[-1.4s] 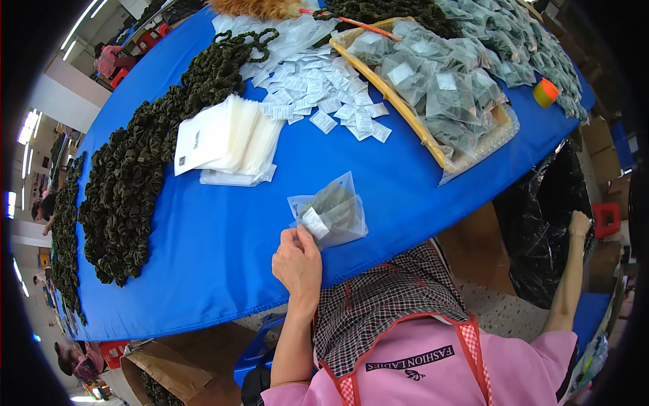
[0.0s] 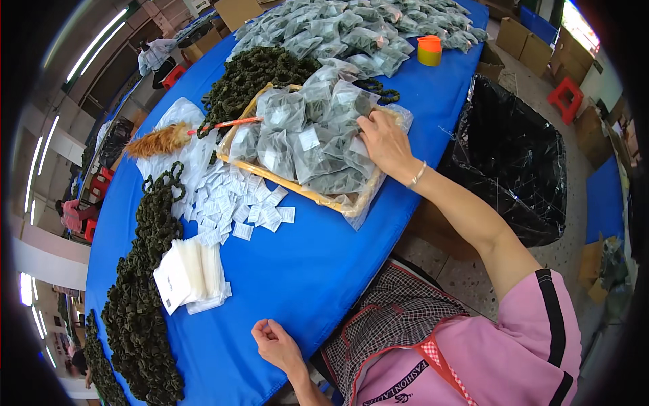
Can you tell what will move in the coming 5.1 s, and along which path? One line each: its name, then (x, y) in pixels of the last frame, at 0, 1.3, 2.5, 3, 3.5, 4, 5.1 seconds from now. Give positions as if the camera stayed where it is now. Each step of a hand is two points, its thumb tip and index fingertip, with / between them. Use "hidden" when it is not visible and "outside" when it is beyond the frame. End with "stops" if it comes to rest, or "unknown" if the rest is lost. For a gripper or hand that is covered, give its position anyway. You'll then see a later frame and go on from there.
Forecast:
small white sachet: hidden hidden hidden (183, 221) (243, 285) (237, 306) (268, 262)
thin dark green scrunchie: hidden hidden hidden (178, 227) (243, 296) (233, 314) hidden
large dark green scrunchie: hidden hidden hidden hidden (159, 301) (179, 319) (266, 275)
left hand: (270, 322)/(267, 322) (324, 370)/(322, 375) (166, 302)/(162, 299) (159, 304)/(153, 298) (172, 308)/(162, 299) (176, 333)/(181, 331) (176, 286)/(178, 284)
right hand: (365, 133)/(362, 124) (252, 236)/(248, 232) (168, 246)/(167, 248) (172, 210)/(172, 207) (238, 285)/(233, 280) (232, 306)/(225, 299) (263, 265)/(263, 261)

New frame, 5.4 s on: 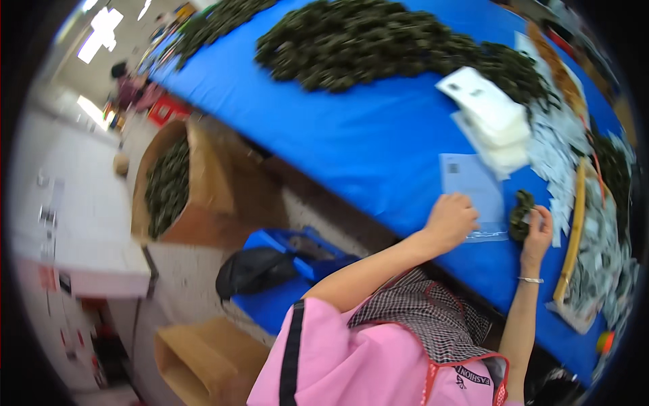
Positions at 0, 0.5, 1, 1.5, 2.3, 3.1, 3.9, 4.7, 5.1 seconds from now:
translucent plastic bag with QR code: (472, 195) (478, 218) (490, 221) (508, 215) (495, 218) (494, 226) (504, 234) (508, 224) (496, 229)
small white sachet: (531, 217) (484, 269) (490, 270) (505, 254) (497, 220) (511, 209) (511, 224) (513, 210) (506, 209)
large dark green scrunchie: (521, 216) (473, 279) (477, 268) (490, 250) (493, 215) (498, 213) (506, 228) (510, 220) (502, 224)
left hand: (475, 223)/(469, 221) (474, 245)/(472, 244) (478, 245)/(485, 240) (486, 245)/(494, 231) (479, 260)/(478, 225) (468, 258)/(478, 231) (474, 237)/(477, 248) (475, 233)/(479, 242) (474, 225)/(472, 233)
right hand: (534, 210)/(533, 208) (478, 273)/(491, 244) (488, 272)/(506, 253) (506, 247)/(509, 241) (502, 224)/(522, 216) (497, 222)/(508, 221) (475, 263)/(478, 257) (476, 261)/(480, 258) (541, 337)/(540, 339)

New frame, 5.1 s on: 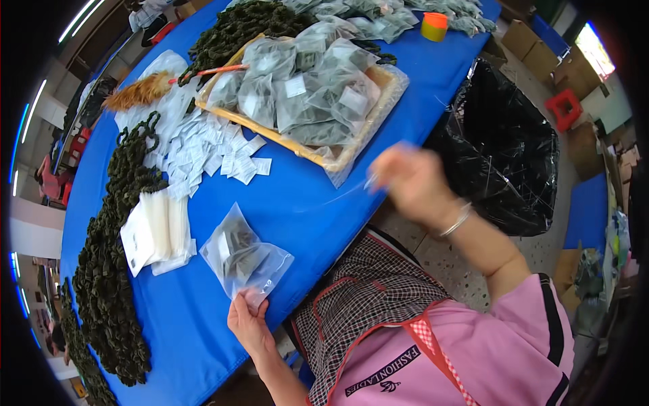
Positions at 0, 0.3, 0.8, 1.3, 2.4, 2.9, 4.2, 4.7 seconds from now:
translucent plastic bag with QR code: (244, 258) (250, 257) (250, 255) (274, 259) (342, 51) hidden hidden hidden
small white sachet: (223, 247) (232, 244) (239, 254) (271, 259) hidden hidden hidden hidden
large dark green scrunchie: (239, 251) (240, 251) (250, 253) (274, 259) hidden hidden hidden hidden
empty open cardboard box: hidden hidden hidden hidden hidden outside outside (518, 351)
left hand: (235, 293)/(246, 289) (233, 313)/(221, 305) (253, 293)/(251, 290) (253, 287)/(267, 296) (267, 283)/(266, 291) (280, 242)/(258, 231) (332, 181)/(334, 135) (336, 189)/(327, 142)
right hand: (386, 183)/(388, 187) (513, 141)/(518, 142) (288, 274)/(289, 268) (283, 238)/(297, 243) (327, 63)/(356, 60) (479, 306)/(483, 307) outside (467, 314)/(470, 312)

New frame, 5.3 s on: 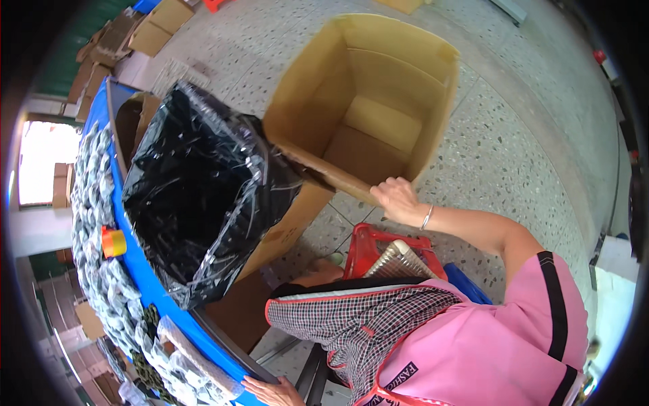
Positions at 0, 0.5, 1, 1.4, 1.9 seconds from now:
empty open cardboard box: (362, 110) (382, 146) stops
wicker tray of packed bags: (188, 370) (188, 370) (209, 373) (228, 364) (239, 364)
left hand: (270, 379)/(246, 378) (289, 396)/(272, 401) outside (203, 391)/(192, 387) (167, 359)/(169, 356)
right hand: (387, 205)/(381, 198) (274, 367)/(266, 354) (213, 345)/(210, 341) (243, 356)/(229, 341) (256, 364)/(234, 342)

